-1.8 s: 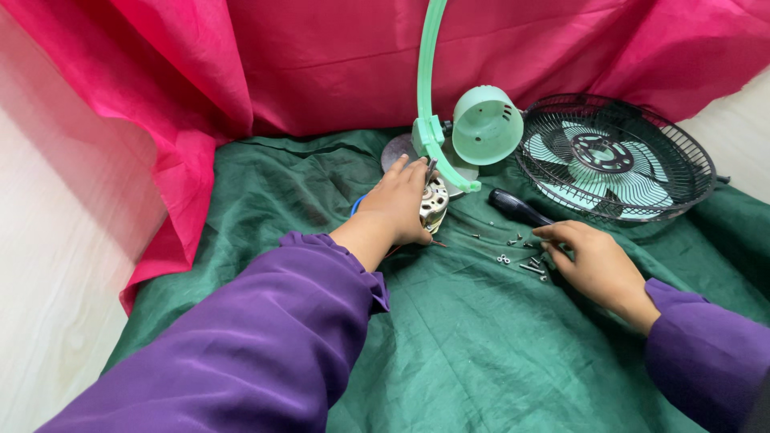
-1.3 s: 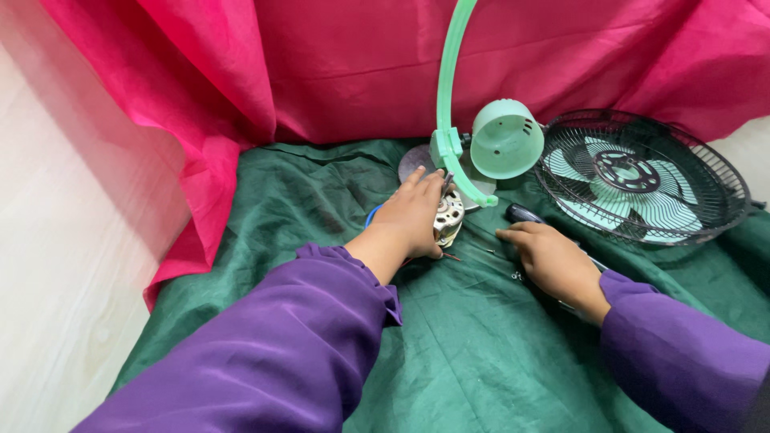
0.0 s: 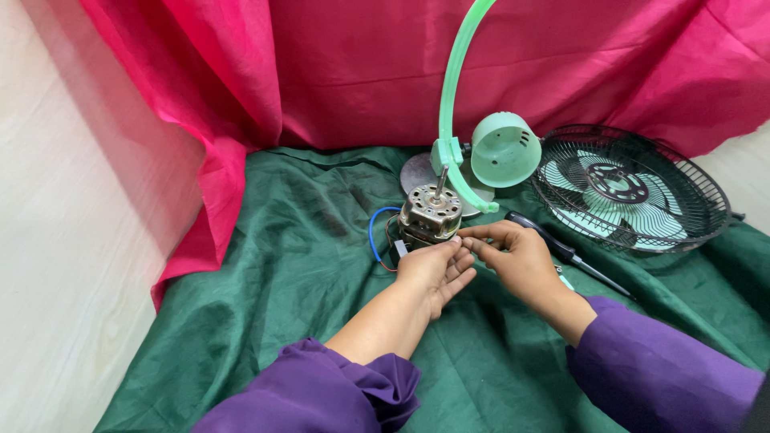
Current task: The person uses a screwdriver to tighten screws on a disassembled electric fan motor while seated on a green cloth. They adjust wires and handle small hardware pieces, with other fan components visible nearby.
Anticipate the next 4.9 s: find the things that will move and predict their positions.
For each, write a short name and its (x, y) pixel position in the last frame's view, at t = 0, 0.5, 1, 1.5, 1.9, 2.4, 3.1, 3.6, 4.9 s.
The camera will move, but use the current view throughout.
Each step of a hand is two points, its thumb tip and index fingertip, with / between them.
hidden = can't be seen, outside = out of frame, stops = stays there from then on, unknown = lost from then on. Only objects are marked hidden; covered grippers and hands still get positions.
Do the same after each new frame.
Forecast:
left hand: (456, 242)/(460, 245) (452, 258)/(455, 259) (434, 259)/(435, 259) (429, 260)/(428, 264) (428, 258)/(431, 259) (423, 258)/(432, 256) (425, 251)/(442, 253) (439, 260)/(436, 259) (421, 253)/(427, 253)
right hand: (471, 245)/(465, 233) (471, 253)/(457, 215) (470, 260)/(443, 227) (469, 260)/(441, 236) (466, 264)/(439, 243) (466, 266)/(441, 245) (468, 271)/(441, 245) (461, 265)/(438, 237) (459, 267)/(431, 237)

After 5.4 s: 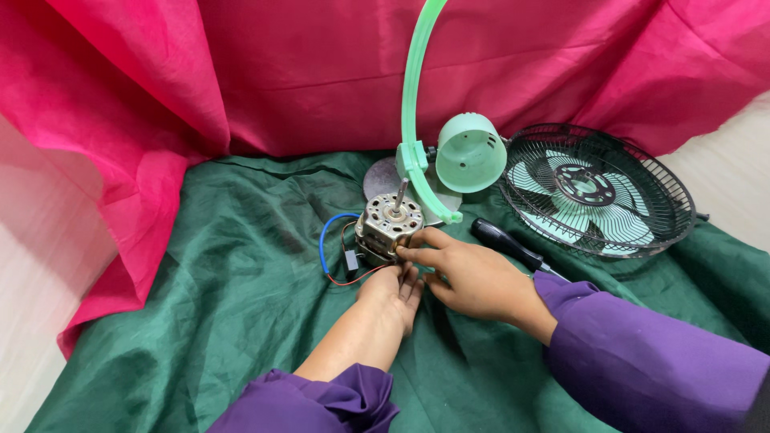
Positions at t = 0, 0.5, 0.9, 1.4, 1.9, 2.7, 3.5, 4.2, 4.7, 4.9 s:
blue-sleeved motor wire: (322, 253) (322, 253) (322, 253) (322, 253) (322, 253) (281, 247) (297, 258) stops
left hand: (400, 261)/(402, 259) (395, 262)/(395, 262) (393, 261)/(396, 264) (390, 262)/(398, 260) (388, 261)/(394, 260) (323, 278)/(318, 292) (387, 265)/(363, 257) (388, 262)/(374, 257) (386, 256)/(385, 257) (387, 252)/(387, 254)
right hand: (430, 283)/(399, 252) (432, 285)/(397, 252) (427, 276)/(403, 252) (417, 258)/(403, 236) (424, 264)/(395, 242) (417, 270)/(393, 246) (421, 275)/(389, 245) (417, 272)/(392, 242) (421, 276)/(392, 243) (420, 279)/(390, 242)

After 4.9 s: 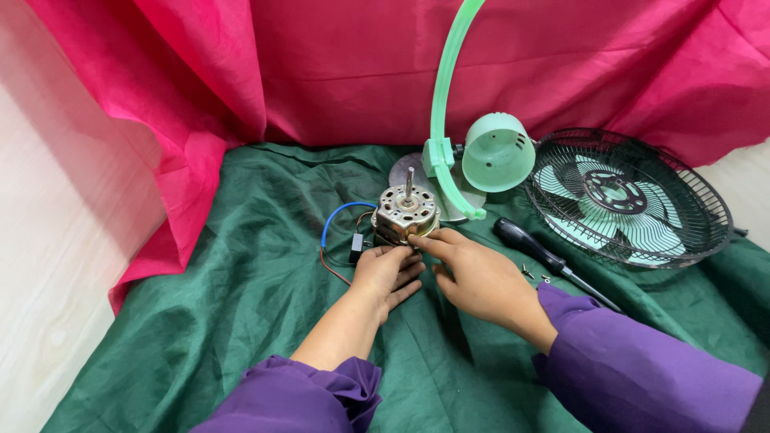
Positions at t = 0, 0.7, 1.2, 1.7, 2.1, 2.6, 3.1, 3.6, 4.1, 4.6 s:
black-handled screwdriver: (553, 262) (553, 262) (544, 255) (535, 250) (539, 226) (488, 158) (470, 168) (460, 174) (457, 167) (451, 165)
left hand: (408, 248)/(408, 249) (402, 243)/(404, 247) (397, 231)/(406, 246) (404, 232)/(398, 247) (403, 235)/(393, 248) (410, 234)/(396, 247) stops
right hand: (440, 274)/(413, 237) (439, 272)/(413, 235) (477, 232)/(468, 214) (525, 254)/(509, 218) (520, 218)/(513, 175) (513, 141)/(575, 73) (492, 150)/(539, 71) (480, 156)/(520, 77) (480, 146)/(522, 69) (472, 147)/(509, 68)

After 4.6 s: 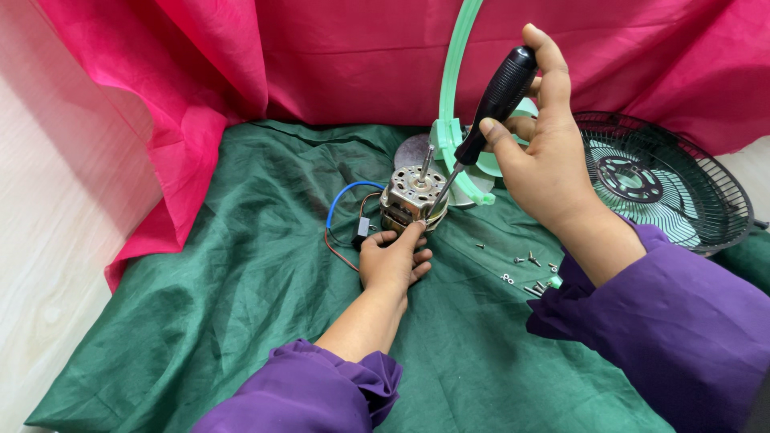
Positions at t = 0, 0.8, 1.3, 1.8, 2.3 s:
black-handled screwdriver: (472, 146) (460, 156) stops
right hand: (488, 129)/(536, 41) (459, 119)/(479, 55) (466, 105)/(486, 59) (465, 107)/(486, 72) (479, 102)/(476, 67)

